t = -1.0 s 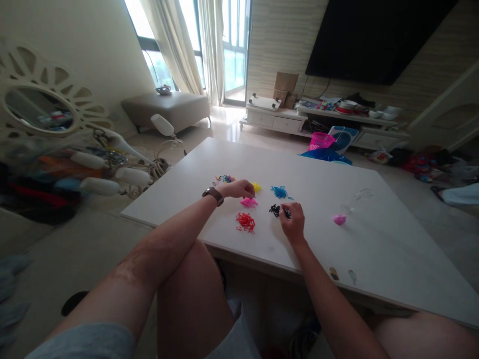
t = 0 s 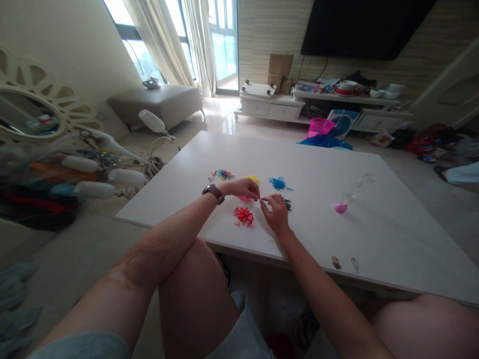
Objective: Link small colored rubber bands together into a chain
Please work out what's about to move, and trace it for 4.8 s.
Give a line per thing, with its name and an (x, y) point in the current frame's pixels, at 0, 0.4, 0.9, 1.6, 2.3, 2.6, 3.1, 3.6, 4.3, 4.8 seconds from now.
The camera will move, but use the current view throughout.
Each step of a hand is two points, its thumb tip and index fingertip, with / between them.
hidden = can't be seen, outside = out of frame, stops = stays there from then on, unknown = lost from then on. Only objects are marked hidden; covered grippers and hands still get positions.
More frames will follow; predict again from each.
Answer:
blue rubber band: (260, 199) (262, 198) (262, 197) (260, 198) (262, 196) (262, 198) (263, 198) (288, 186) hidden hidden
left hand: (258, 201)/(258, 200) (258, 200)/(259, 197) (259, 200)/(259, 197) (255, 196)/(255, 196) (256, 195)/(256, 196) (259, 199)/(259, 199) (255, 193)/(255, 193) (246, 192)/(258, 188) (255, 201)/(268, 189) (258, 205)/(273, 192)
right hand: (262, 201)/(260, 202) (266, 200)/(264, 202) (266, 199)/(265, 202) (265, 201)/(263, 205) (265, 201)/(265, 198) (265, 200)/(263, 202) (267, 199)/(266, 204) (289, 182)/(288, 185) (258, 199)/(255, 193) (257, 200)/(254, 196)

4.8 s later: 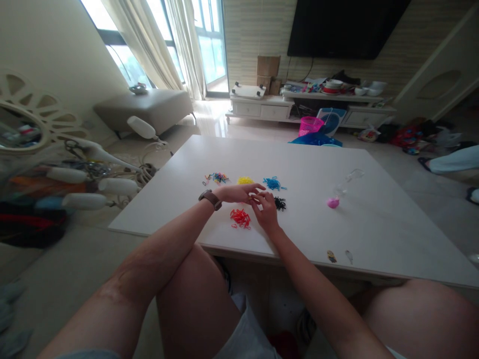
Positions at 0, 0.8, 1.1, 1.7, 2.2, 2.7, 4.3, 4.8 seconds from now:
yellow rubber band: hidden hidden (253, 195) (254, 195) (254, 195) (247, 186) hidden hidden
left hand: (254, 206)/(268, 192) (254, 205)/(268, 195) (250, 199)/(256, 192) (251, 197)/(252, 196) (251, 197)/(251, 197) (247, 188)/(247, 188) (205, 187)/(203, 178) unknown
right hand: (253, 201)/(249, 197) (253, 200)/(251, 200) (258, 197)/(257, 198) (258, 197)/(257, 199) (258, 198)/(257, 200) (262, 197)/(260, 200) (262, 203)/(258, 200) (261, 203)/(258, 201)

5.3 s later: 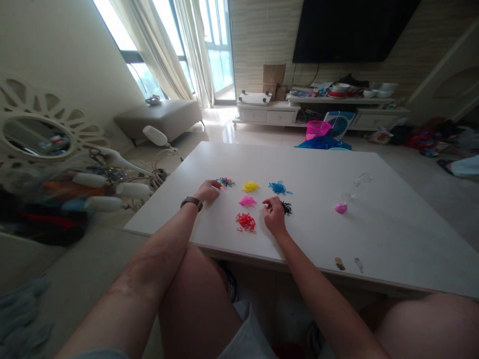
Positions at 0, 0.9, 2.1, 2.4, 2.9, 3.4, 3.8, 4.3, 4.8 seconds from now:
left hand: (219, 195)/(222, 189) (221, 195)/(224, 189) (253, 207)/(257, 199) (255, 207)/(259, 200) (253, 206)/(258, 199) (247, 197)/(254, 198) (256, 205)/(255, 204) (254, 203)/(253, 203) (254, 201)/(254, 202)
right hand: (266, 208)/(263, 205) (266, 207)/(263, 206) (256, 208)/(254, 204) (256, 207)/(255, 204) (258, 206)/(257, 208) stops

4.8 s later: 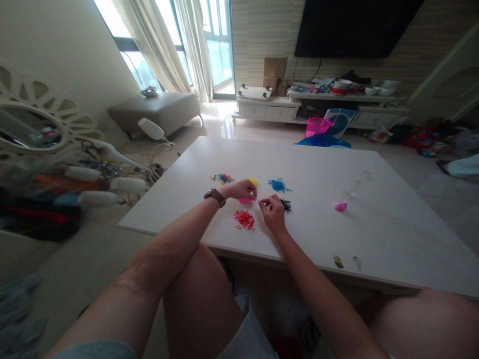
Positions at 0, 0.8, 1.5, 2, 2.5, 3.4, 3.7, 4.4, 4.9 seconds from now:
black rubber band: (259, 201) (261, 202) (258, 201) (256, 202) (256, 202) (257, 199) (254, 195) (284, 199) hidden
left hand: (253, 198)/(254, 199) (243, 193)/(242, 193) (257, 199)/(262, 197) (252, 205)/(261, 199) (255, 205)/(262, 199) (254, 200)/(254, 200) (247, 190)/(247, 190) (237, 175)/(238, 177) (217, 179)/(219, 177)
right hand: (260, 201)/(260, 205) (263, 202)/(262, 203) (257, 202)/(257, 200) (255, 204)/(255, 202) (256, 204)/(255, 203) (261, 201)/(260, 204) (263, 201)/(262, 205) (286, 197)/(284, 199) (286, 200)/(286, 203)

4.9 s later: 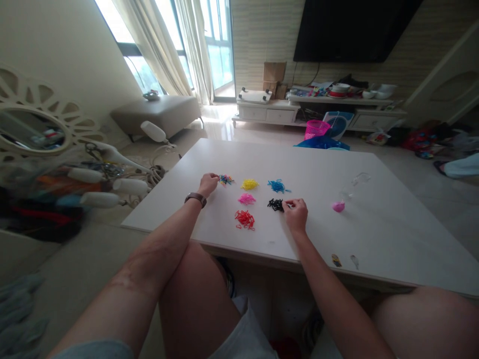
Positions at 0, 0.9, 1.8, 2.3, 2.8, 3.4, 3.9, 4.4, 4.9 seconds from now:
right hand: (286, 201)/(286, 204) (286, 201)/(286, 203) (287, 201)/(287, 204) (286, 201)/(287, 205) (286, 201)/(286, 205) (285, 202)/(286, 205) (285, 202)/(285, 206) (285, 202)/(286, 205) (266, 210)/(265, 206)

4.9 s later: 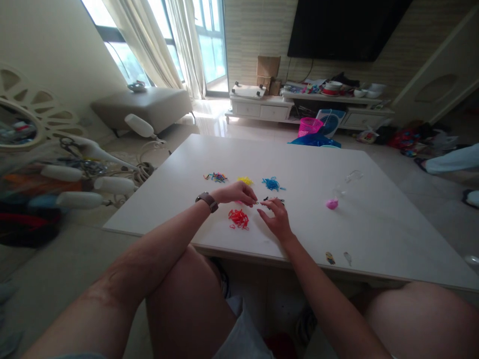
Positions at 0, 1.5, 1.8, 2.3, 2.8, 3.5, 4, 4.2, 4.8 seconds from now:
left hand: (257, 206)/(257, 202) (256, 200)/(258, 198) (249, 185)/(247, 187) (261, 204)/(259, 204) (261, 205)/(260, 204) (262, 204)/(259, 204) stops
right hand: (260, 209)/(259, 205) (266, 206)/(266, 209) stops

